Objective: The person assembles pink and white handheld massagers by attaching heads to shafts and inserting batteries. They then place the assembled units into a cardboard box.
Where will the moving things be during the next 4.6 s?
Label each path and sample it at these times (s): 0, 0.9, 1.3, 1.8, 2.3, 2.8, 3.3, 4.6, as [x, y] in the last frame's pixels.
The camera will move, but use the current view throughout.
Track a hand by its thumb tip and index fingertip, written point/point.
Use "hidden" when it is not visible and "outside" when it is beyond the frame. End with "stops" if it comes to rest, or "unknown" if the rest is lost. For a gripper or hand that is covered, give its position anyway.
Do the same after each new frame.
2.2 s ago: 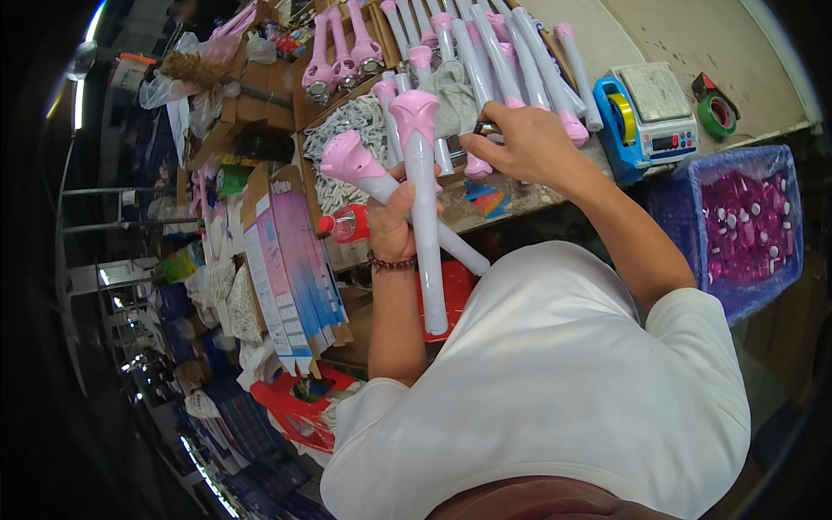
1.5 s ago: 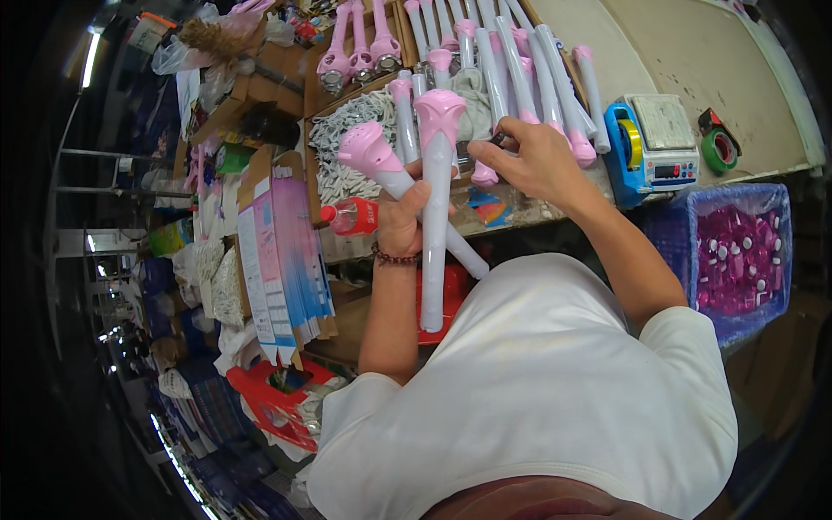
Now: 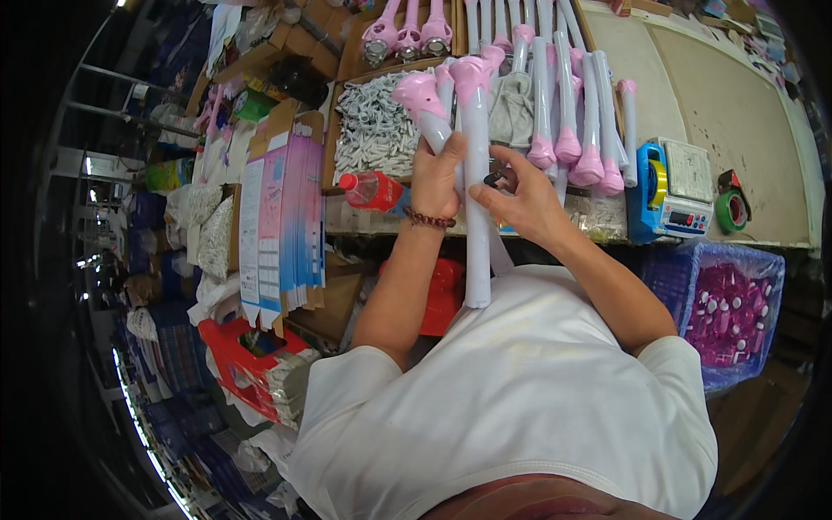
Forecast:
small metal tool: [494, 179] [499, 185] [504, 166] [470, 115] [463, 104] [467, 100] [467, 111] [476, 122]
left hand: [456, 133]/[459, 123] [430, 137]/[459, 127] [467, 146]/[463, 141] [470, 138]/[461, 121] [471, 141]/[461, 126] [466, 147]/[459, 131] [465, 148]/[460, 133] [467, 145]/[465, 128]
right hand: [474, 193]/[489, 153] [478, 201]/[491, 155] [485, 181]/[503, 157] [467, 122]/[491, 110] [469, 119]/[485, 105] [478, 114]/[490, 103] [482, 120]/[493, 108] [468, 129]/[497, 120]

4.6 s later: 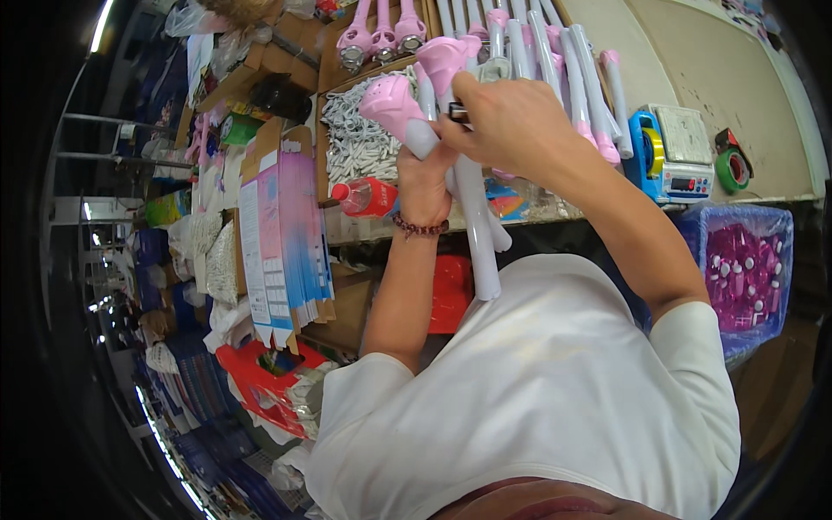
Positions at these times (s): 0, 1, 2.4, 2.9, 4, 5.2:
white wand with pink head: [429, 148] [425, 144] [425, 133] [468, 134] [532, 125] [450, 104]
white wand with pink head: [468, 175] [464, 175] [466, 158] [500, 161] [562, 117] [472, 120]
small metal tool: [458, 113] [450, 116] [510, 173] [541, 103] [600, 175] [554, 189]
left hand: [453, 137]/[450, 121] [449, 138]/[439, 121] [445, 122]/[441, 120] [495, 128]/[483, 114] [524, 91]/[530, 81] [469, 105]/[469, 105]
right hand: [450, 121]/[480, 108] [444, 130]/[469, 106] [488, 188]/[496, 178] [510, 118]/[520, 104] [584, 189]/[574, 172] [542, 192]/[542, 183]

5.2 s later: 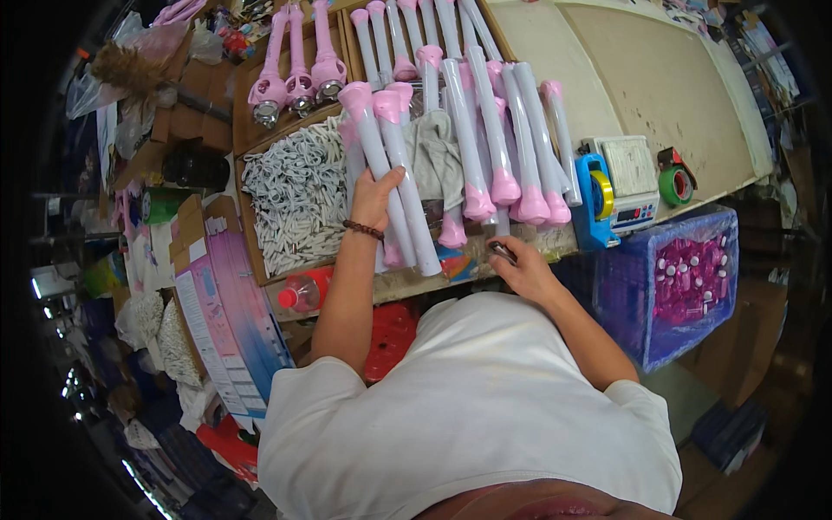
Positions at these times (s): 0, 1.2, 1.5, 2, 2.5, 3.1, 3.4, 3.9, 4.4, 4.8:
white wand with pink head: [380, 169] [487, 230] [469, 232] [464, 249] [477, 260] [505, 235] [522, 227] [497, 221] [462, 234] [399, 223]
white wand with pink head: [406, 185] [507, 220] [494, 222] [485, 237] [495, 262] [522, 242] [540, 230] [515, 230] [480, 244] [430, 224]
small metal tool: [503, 252] hidden hidden hidden [453, 272] [428, 295] [418, 299] [329, 311] [294, 287] [284, 300]
left hand: [401, 169]/[400, 166] [520, 243]/[506, 227] [504, 248]/[489, 237] [462, 280]/[452, 254] [470, 273]/[474, 258] [421, 297]/[421, 291] [414, 303]/[409, 302] [319, 314]/[318, 317] [289, 288]/[286, 290] [280, 344]/[277, 337]
right hand: [493, 260]/[490, 246] [512, 282]/[494, 249] [499, 282]/[487, 259] [487, 294]/[474, 275] [496, 300]/[473, 279] [516, 281]/[491, 263] [526, 259]/[510, 238] [494, 255]/[487, 234] [453, 264]/[455, 246] [408, 278]/[405, 259]

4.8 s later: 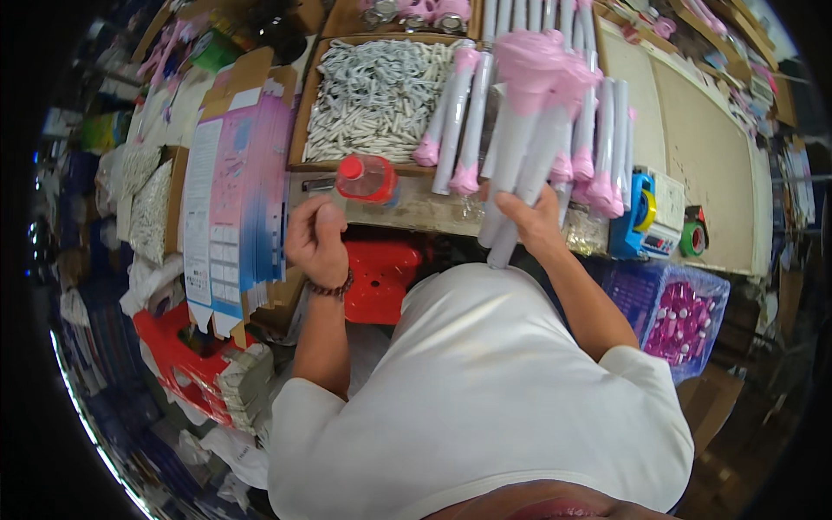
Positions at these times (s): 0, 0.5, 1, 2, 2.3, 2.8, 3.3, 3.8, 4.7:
white wand with pink head: [511, 143] [547, 167] [560, 163] [344, 271] [291, 290] [309, 194] [333, 188] [362, 187] [275, 231]
white wand with pink head: [539, 156] [579, 178] [595, 179] [367, 242] [315, 271] [340, 203] [357, 191] [384, 194] [311, 223]
grey cloth glove: hidden hidden hidden [527, 115] [519, 109] [386, 149] [360, 151] [436, 178] [465, 166]
plastic bottle with red cap and label: [367, 179] [367, 179] [367, 179] [367, 179] [367, 179] [367, 179] [374, 184] [408, 168] [408, 166]
left hand: [325, 208]/[325, 199] outside [637, 400]/[626, 389] [388, 258]/[362, 229] [322, 277]/[303, 251] [333, 199]/[334, 172] [356, 194]/[349, 172] [385, 195]/[378, 178] [311, 238]/[316, 202]
right hand: [497, 196]/[496, 181] [536, 221]/[535, 197] [559, 222]/[567, 200] [527, 99]/[536, 77] [526, 78]/[528, 77] [398, 127]/[395, 128] [360, 169]/[364, 153] [428, 131]/[438, 137] [473, 119]/[461, 133]

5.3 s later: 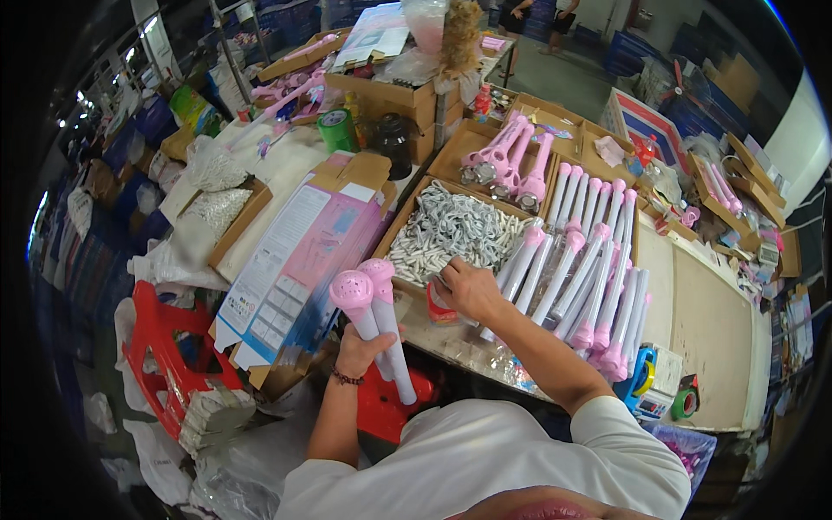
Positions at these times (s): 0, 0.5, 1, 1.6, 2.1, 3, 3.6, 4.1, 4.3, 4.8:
white wand with pink head: [365, 325] [347, 318] [362, 318] [383, 296] [536, 354] [602, 386] [569, 393] [576, 374] [578, 383] [579, 370]
white wand with pink head: [389, 330] [371, 325] [383, 331] [412, 311] [519, 400] [580, 421] [599, 415] [589, 358] [574, 415] [617, 340]
grey cloth glove: [442, 289] [451, 300] [432, 305] [523, 231] [560, 278] [652, 342] [639, 390] [631, 297] [649, 310] [661, 300]
plastic bottle with red cap and label: [442, 302] [442, 315] [430, 319] [437, 315] stops
left hand: [392, 338]/[390, 320] [371, 324]/[370, 313] [387, 328]/[382, 315] [416, 317]/[410, 274] [546, 377]/[546, 338] [603, 404]/[608, 368] [578, 431]/[598, 384] [572, 378]/[581, 351] [586, 405]/[591, 381] [584, 393]/[577, 368]
right hand: [435, 282]/[450, 281] [439, 292]/[452, 291] [428, 300]/[441, 298] [568, 225]/[544, 211] [584, 277]/[567, 290] [676, 345]/[652, 335] [663, 338]/[652, 378] [650, 306]/[619, 307] [668, 321]/[640, 312] [669, 317]/[652, 303]

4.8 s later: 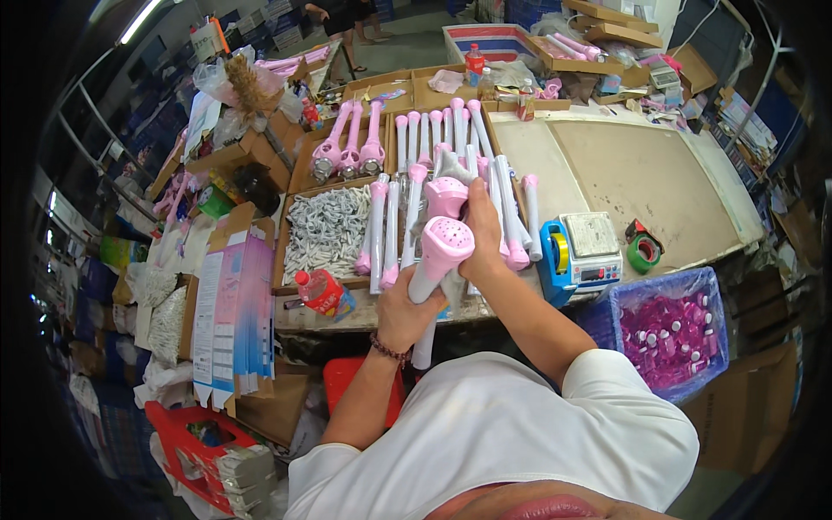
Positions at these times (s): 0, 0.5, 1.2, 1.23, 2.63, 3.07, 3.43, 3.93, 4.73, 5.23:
white wand with pink head: [429, 274] [451, 282] [409, 291] [411, 291] [427, 292] [418, 276] [357, 238] [370, 251] [322, 243] [345, 259]
white wand with pink head: [438, 227] [438, 274] [438, 295] [437, 295] [438, 303] [443, 265] [429, 271] [423, 292] [391, 274] [381, 242]
grey cloth glove: [454, 169] [434, 211] [443, 211] [442, 205] [439, 206] [444, 285] [436, 289] [428, 315] [454, 336] [465, 330]
left hand: [446, 293]/[430, 274] [454, 302]/[436, 279] [441, 319]/[441, 302] [442, 318]/[441, 300] [442, 307]/[438, 283] [431, 287]/[422, 283] [383, 247]/[366, 219] [399, 263]/[393, 230] [342, 232]/[329, 223] [364, 258]/[358, 221]
right hand: [476, 178]/[448, 177] [440, 227]/[427, 211] [454, 203]/[441, 216] [456, 195]/[443, 209] [463, 177]/[439, 193] [448, 199]/[439, 216] [436, 210]/[405, 237] [419, 251]/[397, 277] [437, 324]/[441, 328] [456, 271]/[438, 308]

